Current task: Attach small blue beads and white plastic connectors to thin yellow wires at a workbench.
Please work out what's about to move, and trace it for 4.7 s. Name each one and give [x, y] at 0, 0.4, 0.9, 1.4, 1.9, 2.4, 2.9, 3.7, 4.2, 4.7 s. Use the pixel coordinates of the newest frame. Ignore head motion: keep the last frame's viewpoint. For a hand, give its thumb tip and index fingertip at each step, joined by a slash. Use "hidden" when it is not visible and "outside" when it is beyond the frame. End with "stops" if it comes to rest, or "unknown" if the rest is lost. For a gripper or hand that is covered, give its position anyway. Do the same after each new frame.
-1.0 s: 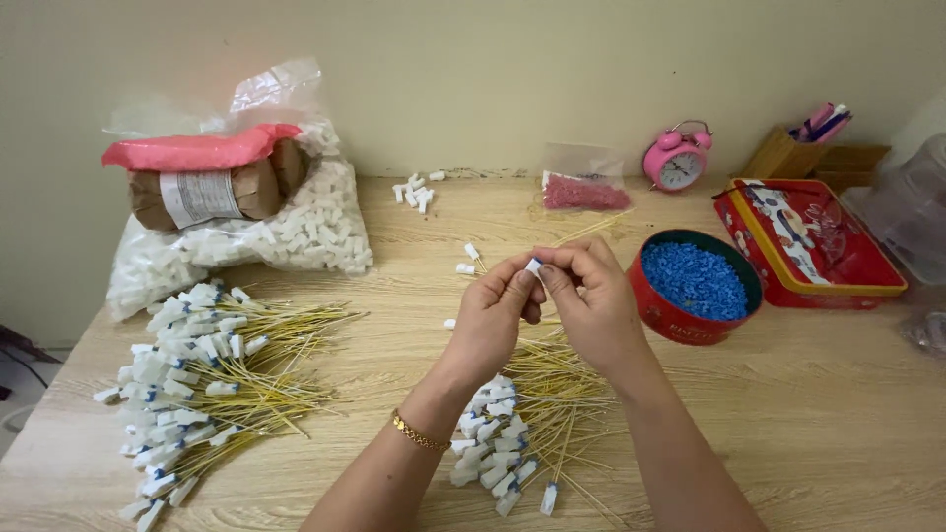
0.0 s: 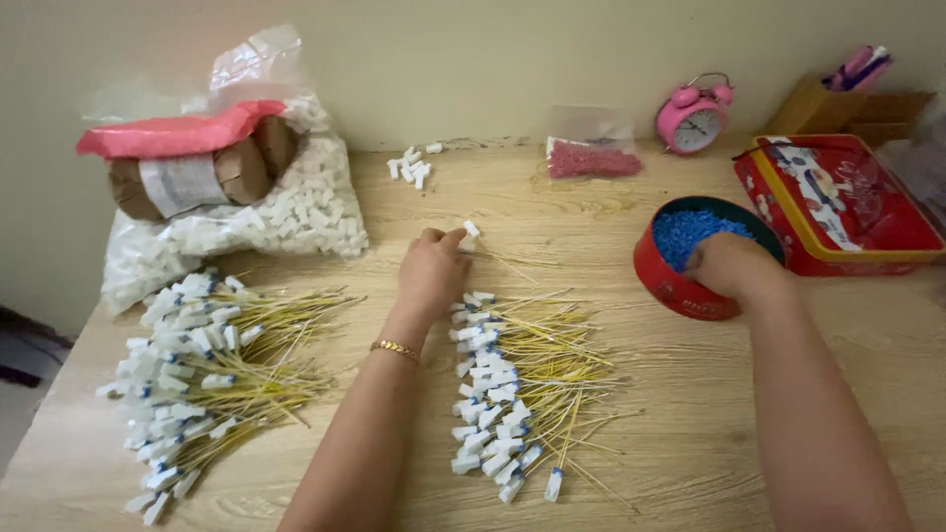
yellow wire with white connector: [463, 251] [490, 236] [499, 231] [510, 239] [521, 246] [515, 244] hidden hidden hidden hidden
yellow wire with white connector: [473, 231] [473, 231] [473, 231] [473, 231] [473, 231] [473, 231] [473, 231] [472, 210] [537, 250] [527, 251]
small blue bead: hidden hidden hidden [545, 233] [537, 238] [518, 237] hidden hidden hidden hidden
left hand: [464, 259]/[462, 233] [486, 253]/[481, 240] [506, 246]/[499, 224] [523, 253]/[516, 228] [540, 260]/[530, 235] [527, 251]/[522, 229] [482, 293]/[483, 282] [465, 224]/[470, 214] [534, 246]/[539, 234] [528, 251]/[537, 242]
right hand: [692, 277]/[691, 276] [705, 235]/[700, 222] [598, 219]/[584, 210] [556, 223]/[540, 223] [542, 232]/[542, 226] [529, 250]/[518, 234] [698, 253]/[696, 252] [685, 240]/[684, 227] [555, 260]/[552, 239] [542, 254]/[532, 240]

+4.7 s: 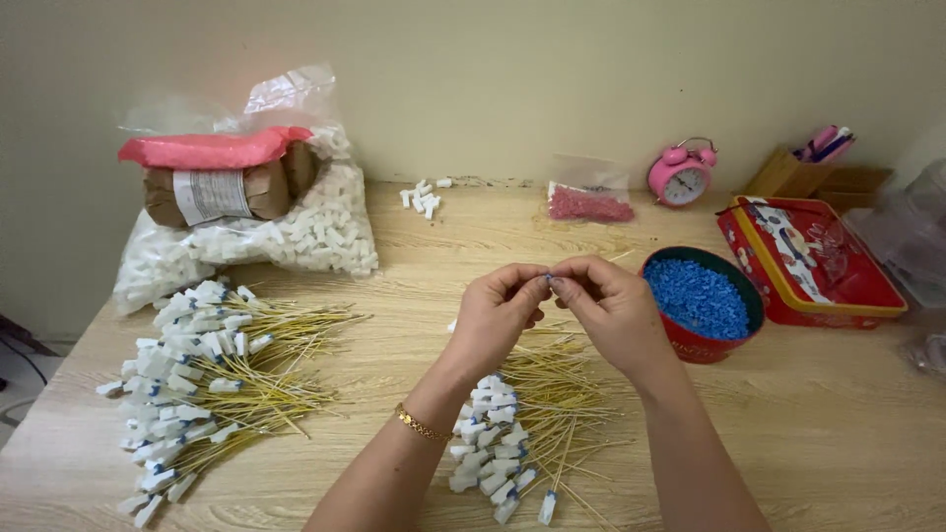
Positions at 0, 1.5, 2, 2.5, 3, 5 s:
small blue bead: [550, 276] hidden [548, 274] [530, 270] [541, 291] hidden
smaller bunch of yellow wires with white connectors: [520, 421] [520, 421] [520, 421] [520, 421] [520, 421] [531, 386]
left hand: [545, 280]/[553, 273] [543, 277]/[557, 267] [533, 276]/[547, 267] [521, 266]/[536, 260] [534, 292]/[542, 292] [512, 474]/[484, 372]
right hand: [558, 283]/[550, 270] [566, 274]/[561, 266] [551, 286]/[545, 269] [537, 294]/[530, 260] [612, 314]/[607, 284] [837, 414]/[855, 387]

